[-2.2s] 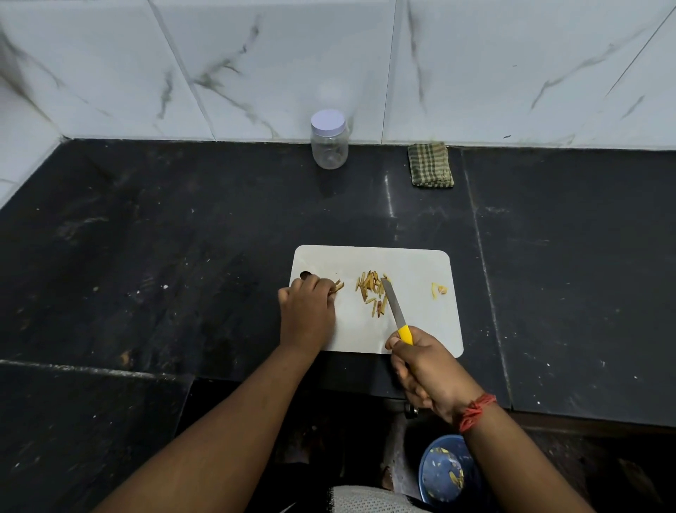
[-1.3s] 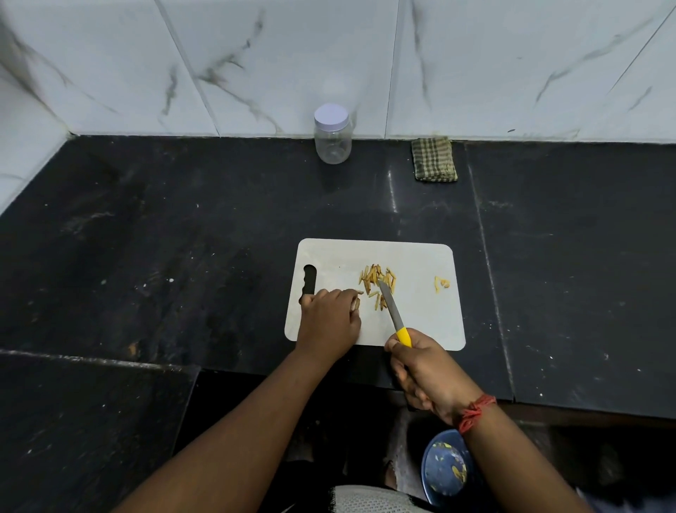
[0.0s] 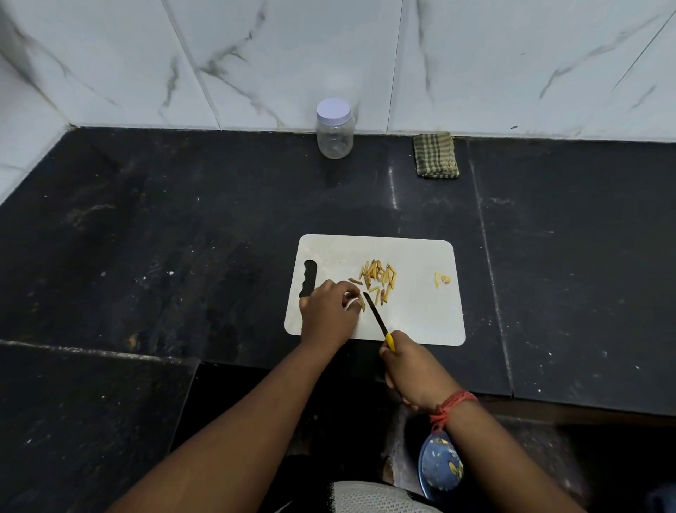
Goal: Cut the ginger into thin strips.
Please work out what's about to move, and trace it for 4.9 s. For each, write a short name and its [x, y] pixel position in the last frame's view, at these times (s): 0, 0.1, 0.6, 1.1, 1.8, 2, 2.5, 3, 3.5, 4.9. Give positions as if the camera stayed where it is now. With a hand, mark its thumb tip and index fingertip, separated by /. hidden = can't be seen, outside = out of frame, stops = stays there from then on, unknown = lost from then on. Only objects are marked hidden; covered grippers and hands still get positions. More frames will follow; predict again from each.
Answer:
knife with yellow handle: [386, 332] [384, 332] [382, 331] [381, 331] [383, 328] [383, 330] [389, 344] [398, 341] [407, 325] [429, 307]
small ginger slice: [359, 301] [359, 301] [360, 303] [361, 303] [361, 304] [360, 304] [362, 303] [362, 302] [373, 296] [373, 296]
left hand: [356, 298]/[360, 292] [357, 298]/[359, 291] [358, 298]/[357, 293] [357, 299]/[357, 297] [357, 298]/[357, 298] [355, 299]/[357, 298] [355, 300]/[357, 299] [352, 302]/[356, 296] [355, 287]/[354, 278] [364, 290]/[356, 278]
right hand: [384, 344]/[388, 355] [383, 345]/[386, 356] [382, 345]/[386, 352] [386, 351]/[384, 356] [383, 345]/[387, 351] [386, 348]/[390, 352] [397, 369]/[398, 371] [391, 357]/[393, 369] [401, 338]/[400, 349] [424, 313]/[423, 322]

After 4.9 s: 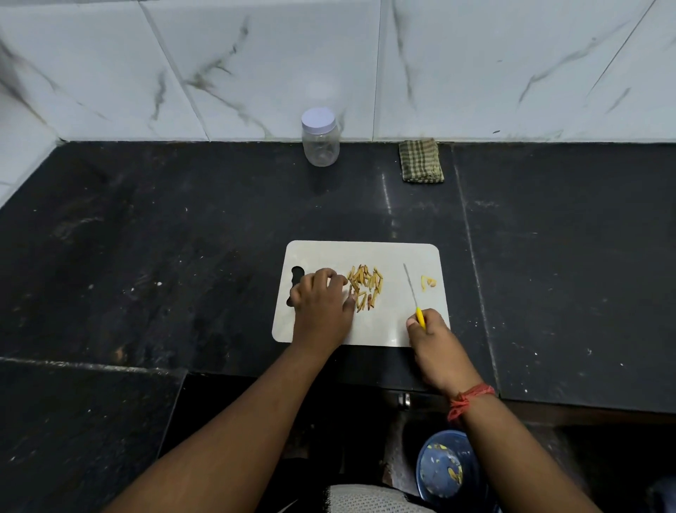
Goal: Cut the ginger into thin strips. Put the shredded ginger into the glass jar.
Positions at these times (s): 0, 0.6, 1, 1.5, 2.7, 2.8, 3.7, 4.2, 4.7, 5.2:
knife with yellow handle: [418, 311] [477, 301] [474, 305] [470, 283] stops
clear glass jar: [321, 145] [321, 145] [321, 145] [321, 145] [321, 145] [321, 145] [318, 237] [312, 252] stops
pale lavender jar lid: [318, 118] [318, 118] [318, 118] [318, 118] [310, 113] [310, 113] [318, 203] [312, 221] [311, 219] [318, 220]
left hand: [350, 296]/[343, 283] [382, 308]/[365, 269] [380, 312]/[364, 272] [346, 277]/[329, 242] [326, 157]/[292, 130] [330, 158]/[295, 129] [335, 248]/[305, 204] [321, 267]/[300, 222] [318, 269]/[309, 228] [316, 265]/[311, 231]
right hand: [409, 317]/[409, 326] [476, 320]/[489, 321] [466, 326]/[486, 320] [384, 275]/[410, 244] [306, 130]/[323, 103] [307, 131]/[322, 102] [301, 206]/[322, 190] [297, 230]/[315, 208] [296, 217]/[319, 223] [305, 220]/[319, 209]

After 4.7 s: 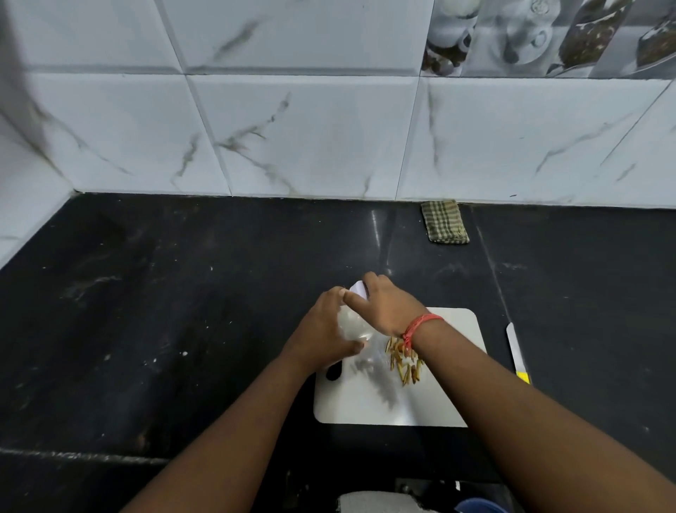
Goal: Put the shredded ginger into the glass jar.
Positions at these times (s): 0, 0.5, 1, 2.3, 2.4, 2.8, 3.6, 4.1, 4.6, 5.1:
clear glass jar: [354, 319] [355, 317] [362, 311] [347, 306] [347, 307] [345, 308] [340, 299] [333, 304] stops
pale lavender jar lid: [360, 291] [365, 292] [364, 280] [353, 281] [353, 281] [353, 283] [387, 268] [395, 277] stops
left hand: [365, 341]/[352, 297] [362, 337]/[354, 300] [378, 330]/[357, 279] [371, 317]/[346, 277] [371, 318]/[344, 278] [371, 320]/[344, 278] [363, 321]/[332, 277] [353, 329]/[317, 281] [351, 333]/[321, 287] [353, 334]/[324, 290]
right hand: [344, 289]/[362, 291] [353, 291]/[360, 276] [353, 277]/[364, 278] [346, 287]/[344, 253] [344, 287]/[350, 266] [344, 298]/[345, 263] [377, 281]/[395, 257] [391, 286]/[403, 265] [396, 356]/[407, 314] [417, 364]/[413, 337]

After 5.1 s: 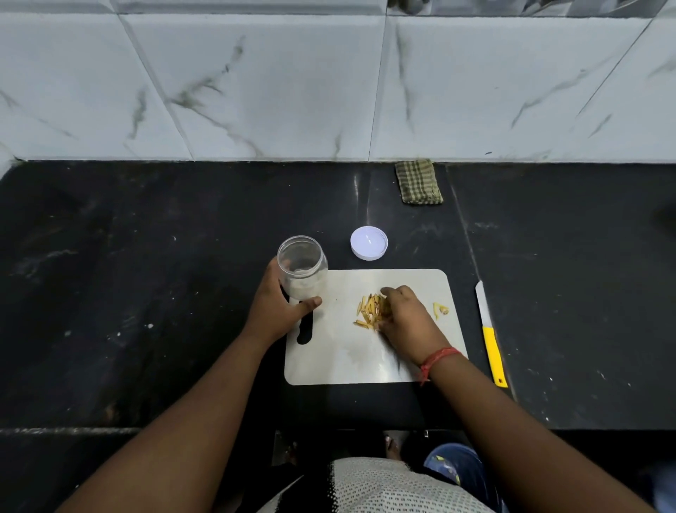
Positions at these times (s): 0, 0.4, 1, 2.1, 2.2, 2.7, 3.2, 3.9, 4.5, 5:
pile of ginger strips: [373, 310] [372, 309] [366, 315] [308, 238] [298, 245] [305, 284] stops
right hand: [386, 325]/[383, 299] [387, 317]/[380, 296] [382, 318]/[366, 314] [307, 232]/[300, 229] [298, 240]/[288, 238] [302, 262]/[283, 254] [298, 247]/[283, 243] [372, 328]/[374, 313] [399, 319]/[392, 301] [384, 300]/[371, 290]

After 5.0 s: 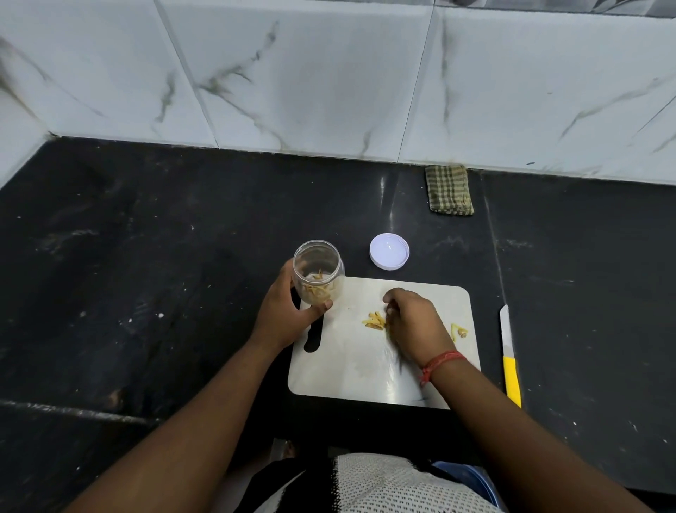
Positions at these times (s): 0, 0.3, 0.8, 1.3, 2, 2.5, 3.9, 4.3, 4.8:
small bunch of ginger strips: [375, 320] [376, 317] [372, 325] [382, 285] [318, 278] hidden hidden hidden hidden
single ginger strip: hidden hidden hidden [381, 328] [381, 328] [381, 328] [323, 255] hidden hidden
right hand: [399, 315]/[387, 303] [386, 339]/[361, 319] [387, 330]/[377, 330] [384, 286]/[384, 282] [320, 257]/[305, 248] [356, 248]/[346, 246] [327, 249]/[316, 245] [383, 254]/[393, 238] [371, 263]/[381, 231]

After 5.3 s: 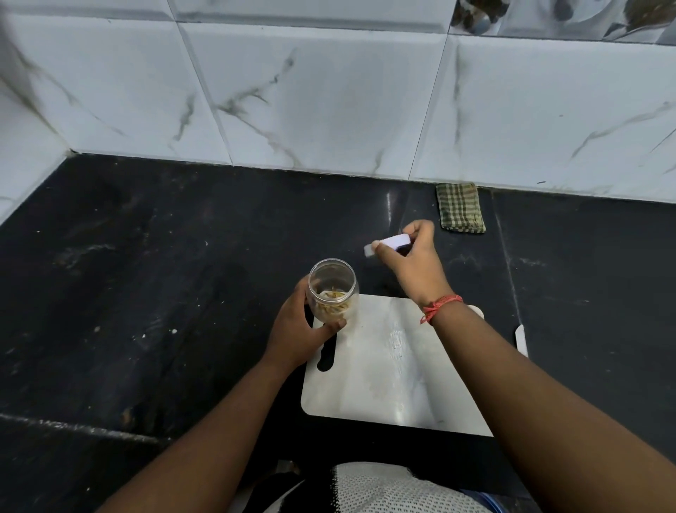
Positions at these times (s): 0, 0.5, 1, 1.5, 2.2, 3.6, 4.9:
clear glass jar: [333, 292] [327, 303] [327, 305] [325, 305] [322, 303] [321, 302] [327, 304]
pale lavender jar lid: [389, 244] [326, 275] [326, 278] [325, 280] [324, 282] [319, 280] [328, 278]
right hand: [377, 244]/[402, 231] [332, 303]/[335, 268] [337, 302]/[323, 249] [333, 301]/[320, 245] [327, 304]/[307, 255] [306, 304]/[328, 251] [331, 301]/[321, 250]

